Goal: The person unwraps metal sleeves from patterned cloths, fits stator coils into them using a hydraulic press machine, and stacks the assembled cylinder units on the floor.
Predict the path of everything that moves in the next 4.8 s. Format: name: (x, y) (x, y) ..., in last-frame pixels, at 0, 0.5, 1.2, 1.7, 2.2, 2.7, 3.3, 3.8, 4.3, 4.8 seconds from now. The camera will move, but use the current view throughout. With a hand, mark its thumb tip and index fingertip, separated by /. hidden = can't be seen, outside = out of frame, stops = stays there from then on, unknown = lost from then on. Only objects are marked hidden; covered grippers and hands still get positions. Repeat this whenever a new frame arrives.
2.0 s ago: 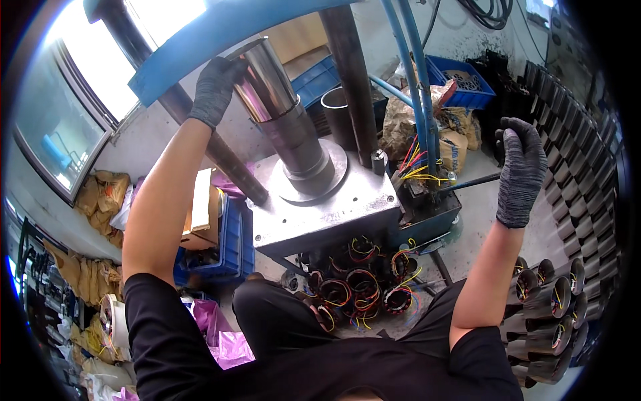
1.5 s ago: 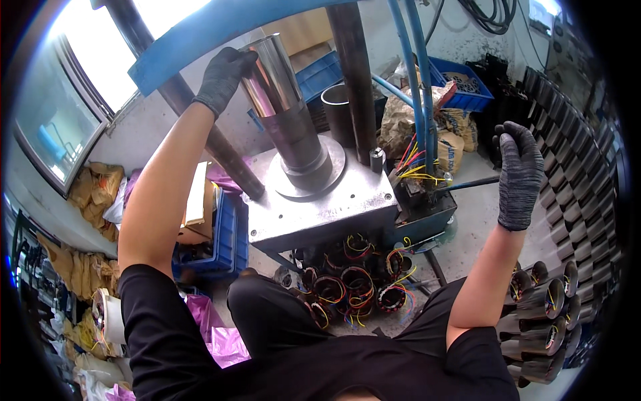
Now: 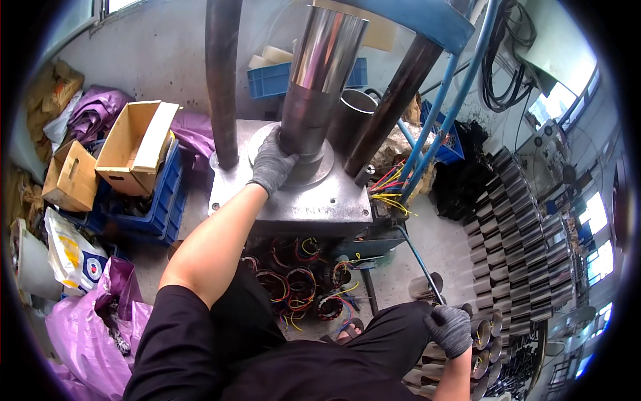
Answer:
dark steel cylindrical press die: (306, 118) (310, 118) (310, 119) (311, 121) (310, 120) (308, 125) (308, 128) (307, 132) stops
blue press lever with chrome knob: (424, 268) (425, 269) (425, 266) (452, 224) (425, 264) stops
right hand: (425, 320)/(435, 320) (431, 316)/(439, 316) (439, 316)/(436, 311) (491, 198)/(509, 168) (433, 313)/(438, 310) (434, 308)/(442, 309) (436, 305)/(443, 309) (437, 305)/(443, 307) (441, 301)/(441, 288) (445, 301)/(443, 292)

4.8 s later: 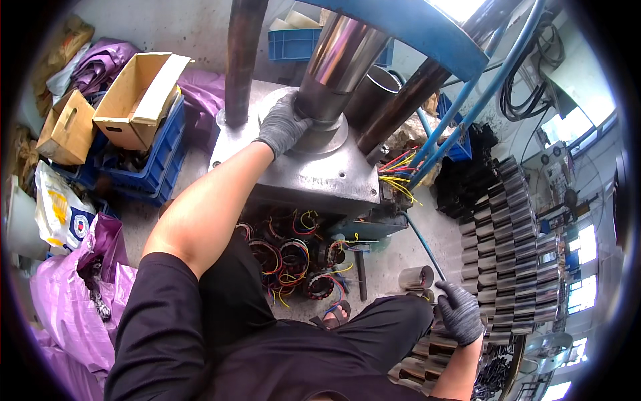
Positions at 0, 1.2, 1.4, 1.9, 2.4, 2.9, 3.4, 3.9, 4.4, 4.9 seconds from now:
blue press lever with chrome knob: (429, 254) (430, 251) (430, 254) (433, 252) (437, 249) (460, 201) (456, 198) (459, 203) (441, 240) (430, 242)
left hand: (307, 120)/(299, 94) (305, 120)/(297, 94) (307, 119)/(298, 93) (308, 120)/(300, 94) (309, 119)/(302, 93) (305, 117)/(295, 95) (307, 109)/(303, 111) (332, 141)/(330, 139) (348, 143)/(345, 137) (345, 131)/(342, 122)
right hand: (442, 296)/(441, 286) (450, 294)/(444, 283) (443, 301)/(439, 292) (447, 294)/(443, 287) (463, 280)/(460, 272) (498, 155)/(521, 138) (500, 152)/(503, 161) (504, 165)/(504, 164) (469, 255)/(474, 240) (343, 36)/(355, 13)

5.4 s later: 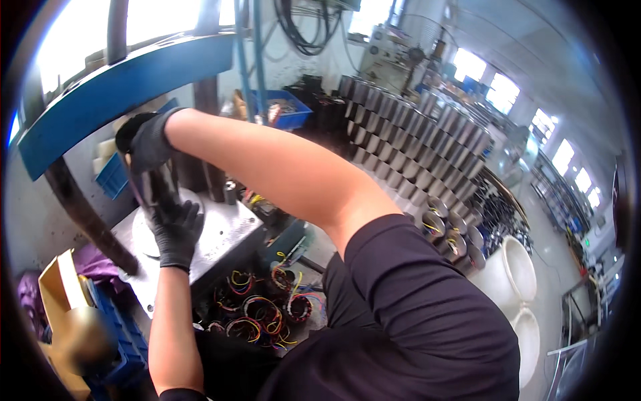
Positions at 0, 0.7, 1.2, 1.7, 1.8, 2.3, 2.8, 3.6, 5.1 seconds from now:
shiny metal sleeve: (152, 172) (251, 243) (252, 251) (261, 253) (258, 257) (261, 259) (272, 265) stops
dark steel cylindrical press die: (166, 213) (215, 213) (218, 221) (229, 217) (221, 224) (224, 222) (235, 223) (226, 223) (228, 224)
left hand: (158, 210)/(178, 199) (176, 210)/(173, 205) (209, 194)/(198, 197) (211, 191)/(202, 197) (202, 193)/(195, 200) (202, 191)/(194, 198) (210, 190)/(203, 194) (202, 198)/(196, 195) (199, 192)/(192, 192)
right hand: (138, 175)/(139, 159) (255, 252)/(248, 247) (268, 246)/(263, 250) (279, 250)/(274, 255) (279, 253)/(273, 258) (282, 263)/(266, 260) (296, 265)/(284, 267) (290, 265)/(280, 264) (287, 296)/(285, 281)

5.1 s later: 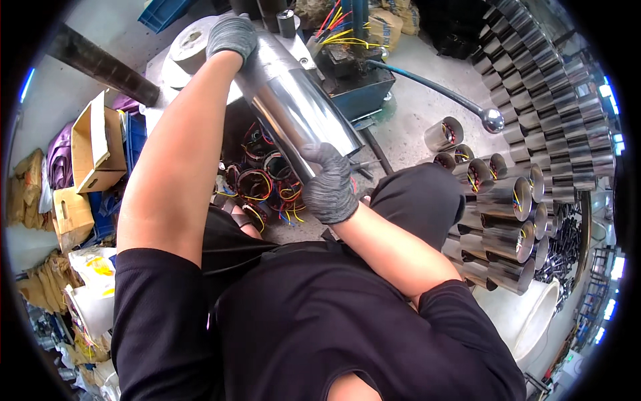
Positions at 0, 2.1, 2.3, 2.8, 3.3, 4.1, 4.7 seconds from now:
shiny metal sleeve: (306, 120) (312, 124) (308, 125) (312, 127) (307, 131) (313, 135) (325, 171)
dark steel cylindrical press die: (261, 60) (267, 63) (266, 64) (270, 64) (262, 66) (276, 65) (267, 69)
left hand: (245, 21)/(241, 21) (243, 37)/(239, 37) (240, 35)/(237, 33) (244, 44)/(243, 38) (241, 33)/(238, 32) (250, 26)/(246, 26) (231, 21)/(227, 21)
right hand: (296, 173)/(298, 154) (316, 159)/(308, 144) (309, 161)/(303, 150) (314, 176)/(314, 153) (321, 166)/(313, 146) (323, 167)/(322, 150) (349, 164)/(338, 160)

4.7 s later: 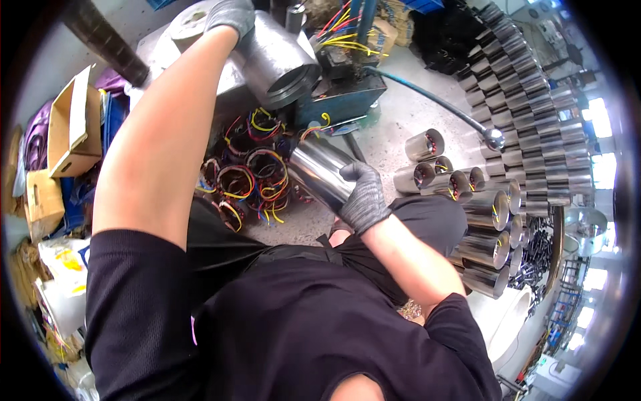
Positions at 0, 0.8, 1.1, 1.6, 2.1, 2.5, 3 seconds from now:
shiny metal sleeve: (325, 172) (394, 159) (407, 154) (415, 154) (417, 156) (417, 156) hidden
dark steel cylindrical press die: (272, 62) (243, 76) (232, 73) (225, 75) (277, 74) (284, 66) (278, 37)
left hand: (248, 6)/(243, 6) (224, 13)/(221, 16) (220, 12)/(223, 19) (214, 12)/(213, 20) (238, 19)/(235, 17) (239, 31)/(237, 31) (241, 35)/(258, 47)
right hand: (349, 168)/(336, 163) (394, 152)/(392, 155) (395, 153)/(396, 157) (398, 147)/(403, 152) (338, 119)/(334, 105) (292, 71)/(288, 69) (257, 55)/(263, 30)

